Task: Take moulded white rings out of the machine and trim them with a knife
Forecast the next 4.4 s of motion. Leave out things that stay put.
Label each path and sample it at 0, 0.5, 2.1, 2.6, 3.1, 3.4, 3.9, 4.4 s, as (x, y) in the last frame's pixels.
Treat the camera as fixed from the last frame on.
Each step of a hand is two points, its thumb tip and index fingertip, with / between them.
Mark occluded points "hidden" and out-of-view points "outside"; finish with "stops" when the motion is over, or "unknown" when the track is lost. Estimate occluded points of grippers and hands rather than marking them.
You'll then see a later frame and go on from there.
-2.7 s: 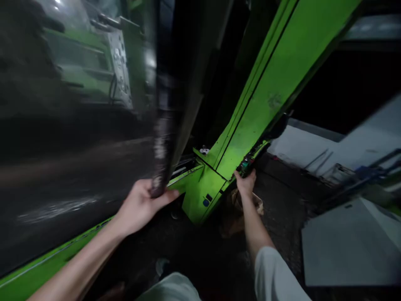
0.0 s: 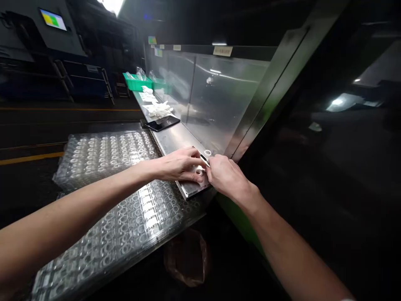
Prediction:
white moulded ring: (199, 170) (199, 169) (167, 299) (164, 274) (164, 285) outside outside outside
white and black utility knife: (204, 160) (203, 157) hidden hidden (172, 286) outside outside outside
left hand: (204, 182)/(209, 169) (203, 179)/(207, 172) outside/(170, 291) (163, 285)/(167, 267) (164, 292)/(169, 278) outside outside outside

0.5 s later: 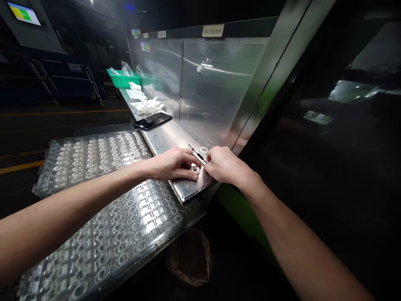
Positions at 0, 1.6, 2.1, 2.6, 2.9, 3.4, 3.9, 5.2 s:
white moulded ring: (195, 168) outside (166, 281) (167, 293) outside outside outside outside
white and black utility knife: (198, 155) hidden hidden (176, 289) outside outside outside outside
left hand: (200, 179)/(204, 171) outside/(173, 295) (165, 291)/(169, 272) (167, 298)/(171, 284) outside outside outside outside

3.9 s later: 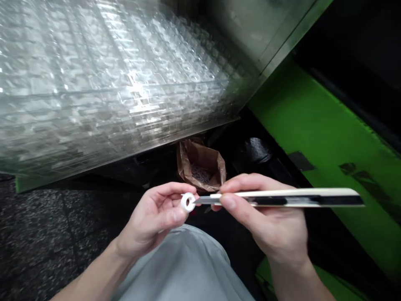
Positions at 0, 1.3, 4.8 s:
white moulded ring: (188, 201) (202, 205) hidden
white and black utility knife: (282, 199) (267, 204) hidden
left hand: (186, 212)/(194, 190) (206, 217)/(204, 195) unknown
right hand: (219, 202)/(220, 194) (242, 192)/(239, 195) unknown

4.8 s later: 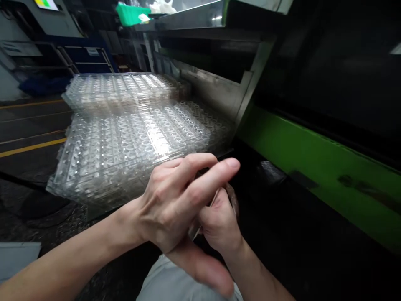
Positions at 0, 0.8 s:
left hand: (235, 254)/(235, 152) (176, 198)/(185, 185)
right hand: (182, 197)/(181, 199) (191, 202)/(188, 211)

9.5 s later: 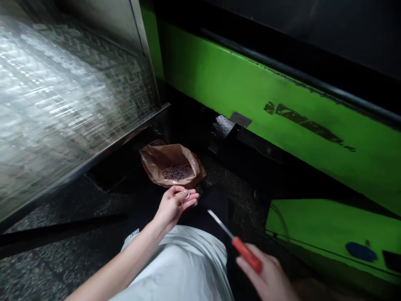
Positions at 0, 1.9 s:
right hand: (235, 253)/(234, 253) outside

